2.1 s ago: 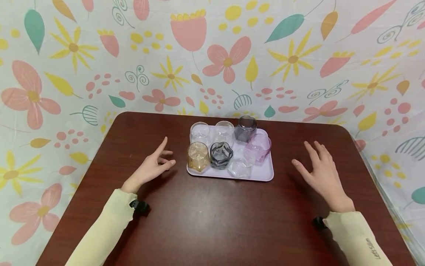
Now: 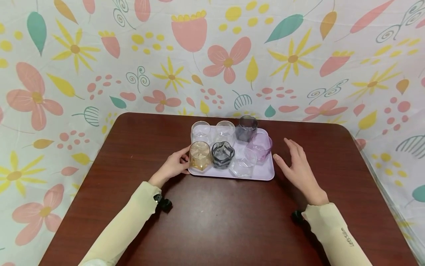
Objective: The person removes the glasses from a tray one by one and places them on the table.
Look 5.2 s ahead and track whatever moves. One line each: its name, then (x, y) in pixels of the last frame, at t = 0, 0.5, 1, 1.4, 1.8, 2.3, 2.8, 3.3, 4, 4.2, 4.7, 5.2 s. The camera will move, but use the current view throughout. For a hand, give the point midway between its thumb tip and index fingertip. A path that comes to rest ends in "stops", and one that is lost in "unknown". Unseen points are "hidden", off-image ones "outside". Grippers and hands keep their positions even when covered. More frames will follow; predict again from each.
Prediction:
pink faceted glass: (258, 148) (258, 148) (258, 148) (259, 146) (261, 146) (273, 142) (286, 131) (286, 122) stops

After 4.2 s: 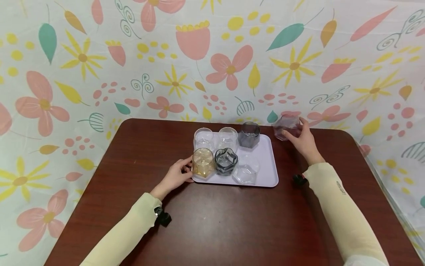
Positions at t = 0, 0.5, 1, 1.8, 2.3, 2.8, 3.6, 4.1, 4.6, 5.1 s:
clear faceted glass: (246, 170) (246, 170) (246, 170) (246, 169) (247, 169) (256, 170) (277, 170) (290, 169) (302, 165) (310, 161)
right hand: (299, 124) (303, 138) (275, 157) (255, 166) (254, 167) (264, 169) (285, 168) (299, 167) (311, 164) (320, 159)

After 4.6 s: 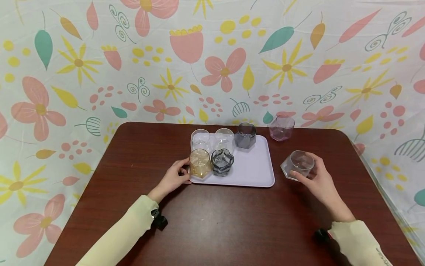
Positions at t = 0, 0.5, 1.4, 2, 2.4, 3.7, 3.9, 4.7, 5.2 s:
clear faceted glass: (297, 165) (305, 160) (316, 146) (312, 134) (308, 131) (304, 130) stops
right hand: (307, 163) (315, 158) (325, 142) (323, 128) (319, 124) (316, 124) (315, 125) (321, 126) (322, 132)

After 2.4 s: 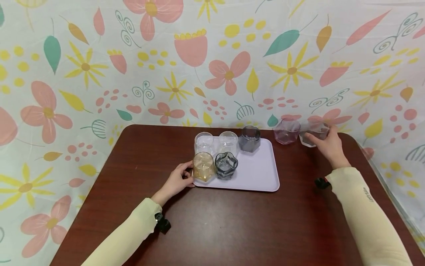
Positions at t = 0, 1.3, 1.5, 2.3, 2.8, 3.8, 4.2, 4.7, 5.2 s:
right hand: (325, 128) (322, 128) (322, 128) (328, 130) (329, 136) (295, 140) (278, 138) (264, 137) (259, 134)

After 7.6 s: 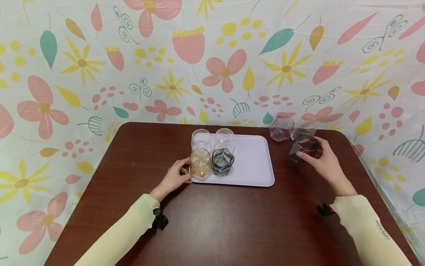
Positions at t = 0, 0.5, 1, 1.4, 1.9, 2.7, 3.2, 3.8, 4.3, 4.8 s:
smoky gray faceted glass: (304, 149) (324, 149) (333, 143) (333, 137) (328, 131) stops
right hand: (314, 145) (333, 145) (341, 140) (344, 133) (337, 127) (340, 129) (334, 135) (331, 141) (314, 148) (295, 152)

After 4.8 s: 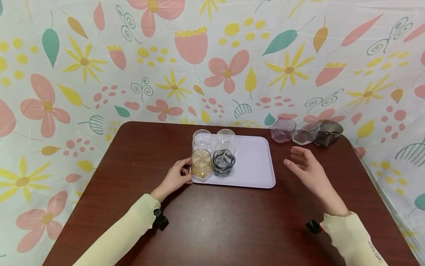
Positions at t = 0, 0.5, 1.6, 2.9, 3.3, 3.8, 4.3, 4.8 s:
dark ribbed glass with wavy rim: (223, 163) (223, 163) (223, 163) (224, 163) (229, 164) (241, 168) (260, 167) (284, 165)
right hand: (297, 154) (274, 157) (237, 160) (231, 159) (235, 161) (248, 164) (267, 161) (293, 160)

